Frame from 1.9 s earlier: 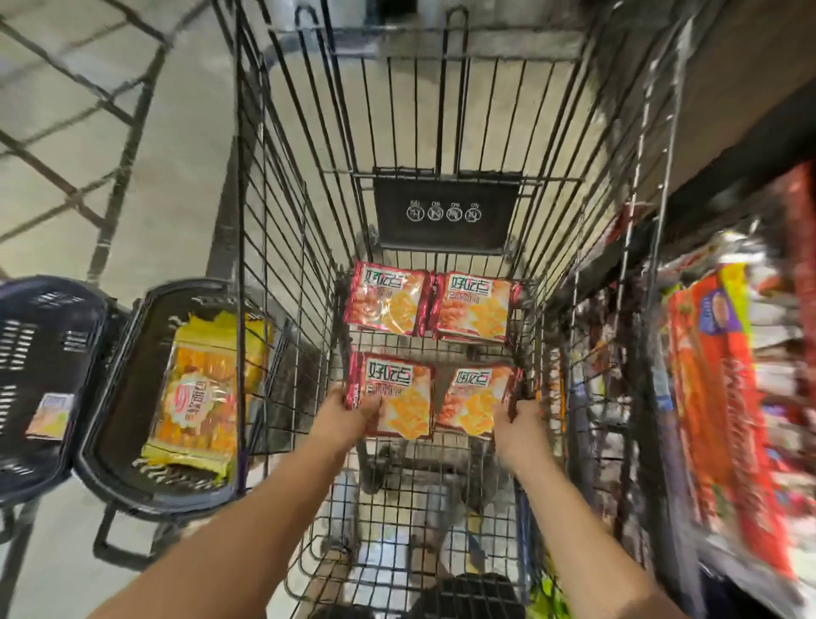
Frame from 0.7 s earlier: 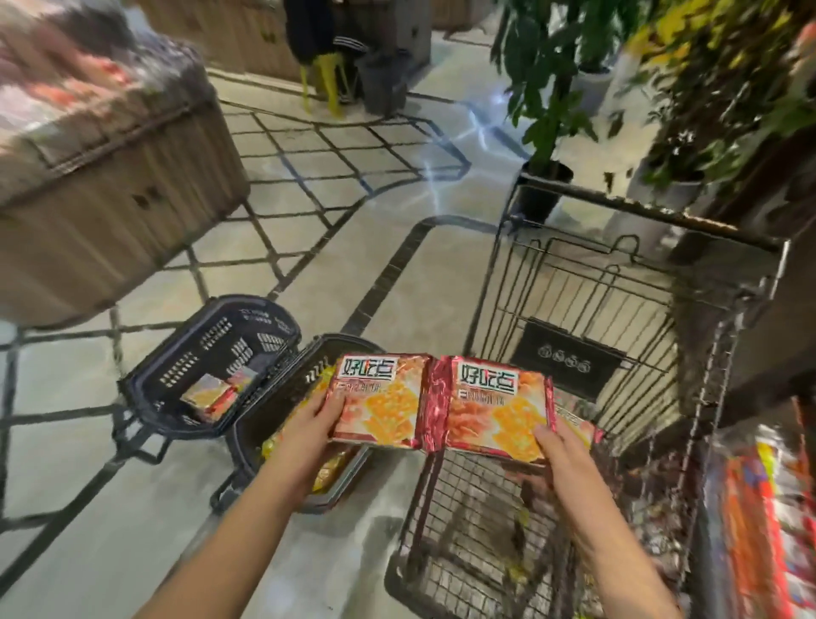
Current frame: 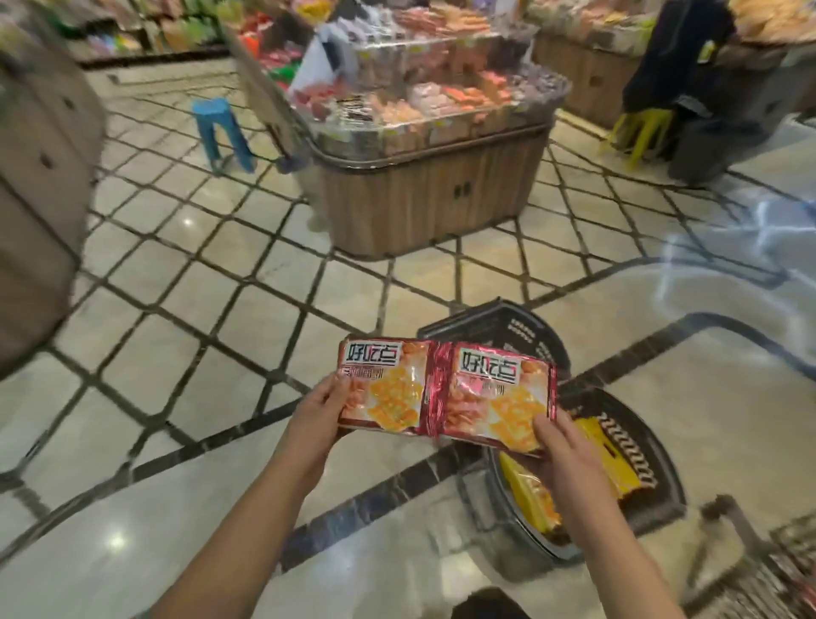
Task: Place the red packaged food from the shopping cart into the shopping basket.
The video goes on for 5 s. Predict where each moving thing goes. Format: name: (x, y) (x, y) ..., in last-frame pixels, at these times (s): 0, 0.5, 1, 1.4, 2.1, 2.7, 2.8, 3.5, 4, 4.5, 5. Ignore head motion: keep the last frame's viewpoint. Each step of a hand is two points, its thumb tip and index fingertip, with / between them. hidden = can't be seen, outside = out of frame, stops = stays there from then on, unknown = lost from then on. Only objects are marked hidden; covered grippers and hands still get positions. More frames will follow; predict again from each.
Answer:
red biscuit packet: (385, 385) (344, 282) (425, 227) (470, 213) (498, 278) (490, 345) (488, 350) (480, 367) stops
red biscuit packet: (497, 398) (426, 297) (485, 259) (516, 245) (528, 321) (508, 368) (507, 372) (496, 388) (497, 390) stops
left hand: (348, 379)/(365, 378) (317, 280)/(328, 280) (407, 222)/(413, 224) (457, 208)/(463, 209) (490, 270)/(495, 274) (484, 336)/(486, 337) (483, 340)/(484, 340) (472, 361)/(473, 356) (473, 363)/(471, 358) (470, 365)/(471, 363) (472, 363)/(472, 365)
right hand: (533, 417)/(529, 407) (453, 301)/(446, 296) (504, 255)/(506, 260) (529, 248)/(535, 250) (538, 328)/(544, 329) (510, 373)/(517, 376) (509, 377)/(516, 379) (498, 397)/(503, 398) (495, 393)/(505, 400) (495, 400)/(503, 407) (494, 399)/(499, 407)

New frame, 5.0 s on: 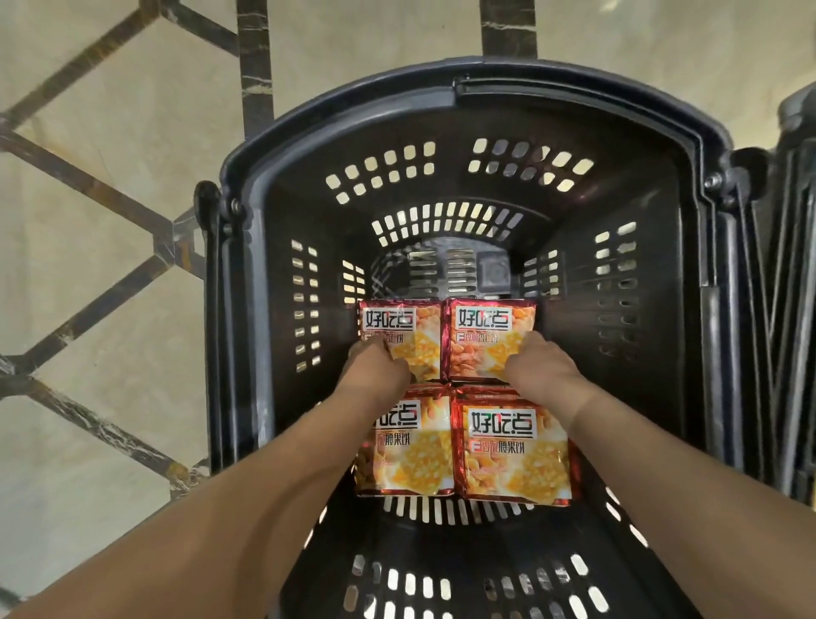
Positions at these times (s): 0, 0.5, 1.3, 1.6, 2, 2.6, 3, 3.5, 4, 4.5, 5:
red biscuit packet: (400, 340) (444, 359) stops
left hand: (394, 360)/(391, 352) (483, 455)/(489, 226) unknown
right hand: (518, 363)/(525, 344) (614, 468)/(637, 274) unknown

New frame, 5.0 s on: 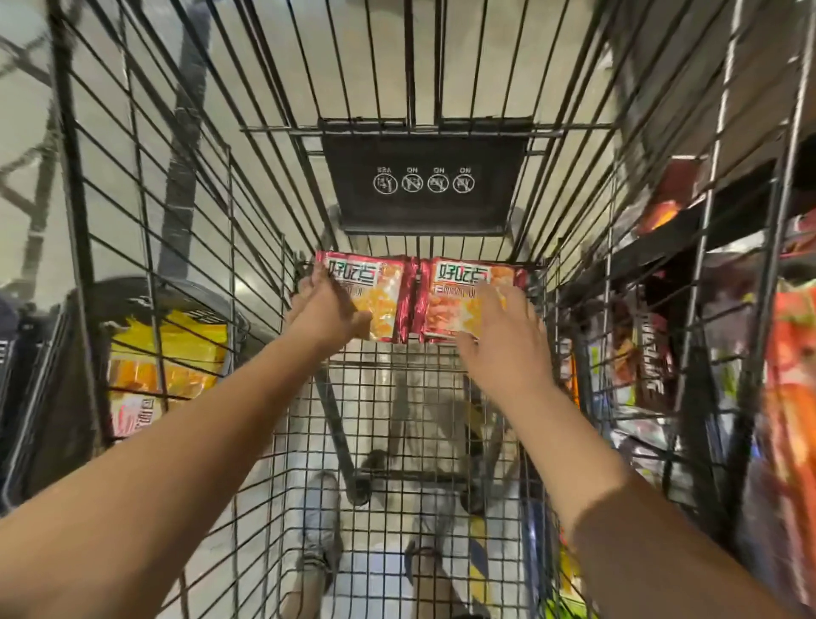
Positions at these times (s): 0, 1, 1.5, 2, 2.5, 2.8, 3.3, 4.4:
red biscuit packet: (363, 296) (358, 318) outside hidden hidden hidden hidden outside
red biscuit packet: (468, 299) (464, 344) (425, 581) hidden hidden hidden hidden outside
left hand: (370, 315)/(321, 263) (350, 333)/(337, 334) outside unknown
right hand: (460, 332)/(480, 280) (464, 355)/(486, 344) outside/(504, 472) unknown

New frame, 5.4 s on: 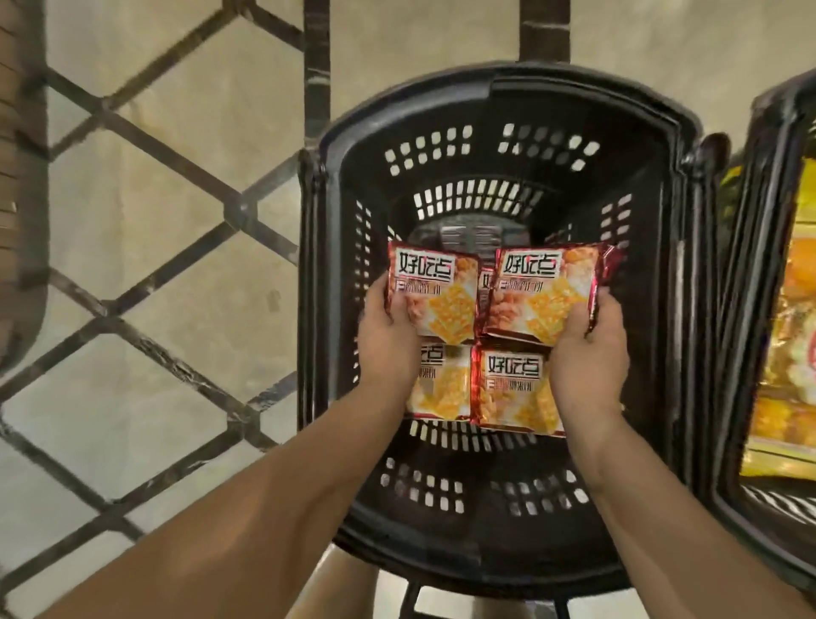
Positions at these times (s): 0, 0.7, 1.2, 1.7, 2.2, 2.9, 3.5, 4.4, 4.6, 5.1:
red biscuit packet: (544, 295) (515, 289) (512, 296) (514, 300) (514, 302) (522, 312) (522, 312) hidden hidden hidden
left hand: (395, 289)/(393, 272) (402, 282)/(399, 266) (422, 307)/(384, 266) (422, 305)/(396, 277) (430, 314)/(415, 292) (686, 383)/outside unknown
right hand: (586, 303)/(590, 287) (552, 287)/(550, 282) (543, 312)/(552, 301) (541, 310)/(558, 293) (533, 315)/(555, 289) outside unknown

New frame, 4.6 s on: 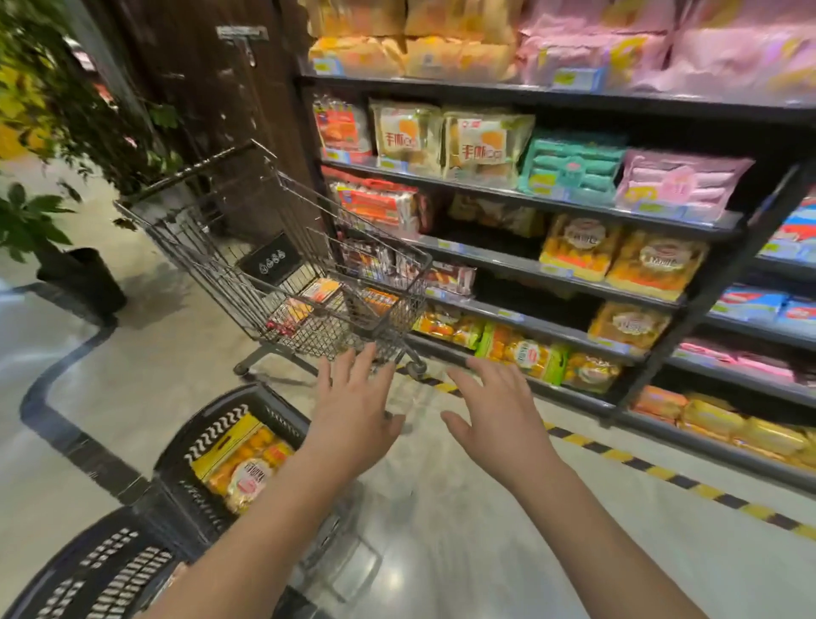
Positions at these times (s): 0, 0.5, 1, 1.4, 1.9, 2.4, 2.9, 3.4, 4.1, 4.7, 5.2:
red biscuit packet: (289, 315) (289, 315) (289, 315) (289, 315) (289, 315) (289, 315) (292, 314) (297, 316) (302, 293) (284, 245) (271, 270)
red biscuit packet: (320, 292) (320, 292) (320, 292) (320, 292) (320, 292) (320, 292) (321, 292) (325, 299) (337, 289) (339, 232) (313, 244)
left hand: (407, 408)/(393, 354) (383, 297)/(368, 269) (337, 243)/(319, 227) (323, 234)/(301, 224) (315, 260)/(295, 255) (309, 299)/(291, 293) (298, 309)/(282, 318) (303, 309)/(299, 322) (297, 279)/(293, 303) (270, 247)/(275, 241) (252, 261)/(258, 275)
right hand: (440, 405)/(444, 360) (406, 293)/(401, 266) (350, 235)/(342, 221) (328, 222)/(316, 214) (321, 248)/(309, 243) (324, 285)/(313, 281) (323, 285)/(318, 281) (323, 285)/(334, 280) (332, 265)/(343, 269) (335, 196)/(343, 214) (315, 205)/(314, 224)

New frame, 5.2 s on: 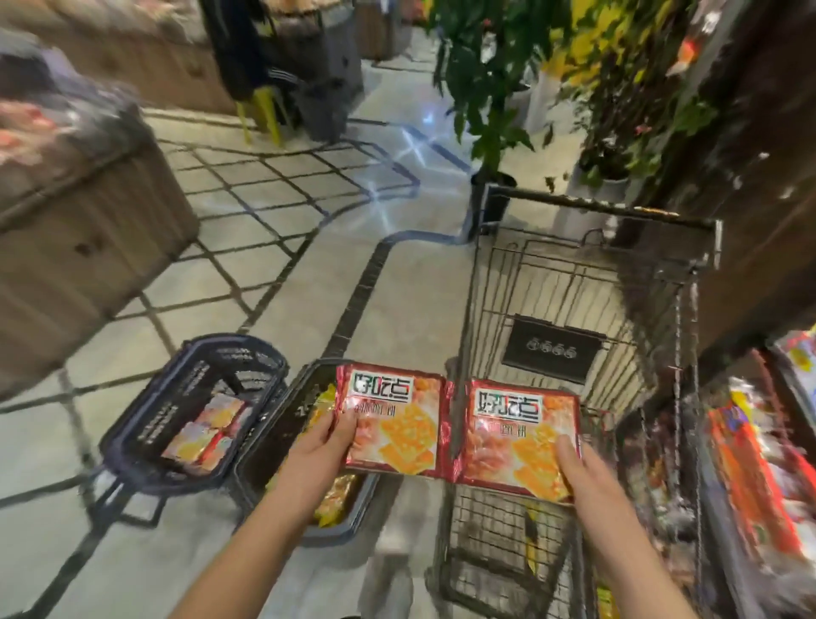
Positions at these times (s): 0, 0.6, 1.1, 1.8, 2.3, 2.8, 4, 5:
red biscuit packet: (394, 420) outside outside outside (18, 343) (125, 346) (213, 407) (211, 406)
red biscuit packet: (519, 439) (256, 575) outside outside (111, 365) (170, 352) (244, 418) (243, 419)
left hand: (359, 403)/(370, 411) outside outside outside outside/(10, 340) (111, 338)/(117, 341) (196, 409)/(199, 403) (197, 415)/(205, 403)
right hand: (560, 432)/(541, 433) (287, 547)/(285, 542) outside (0, 400)/(31, 397) (119, 351)/(160, 359) (180, 347)/(199, 350) (253, 418)/(259, 419) (239, 428)/(258, 425)

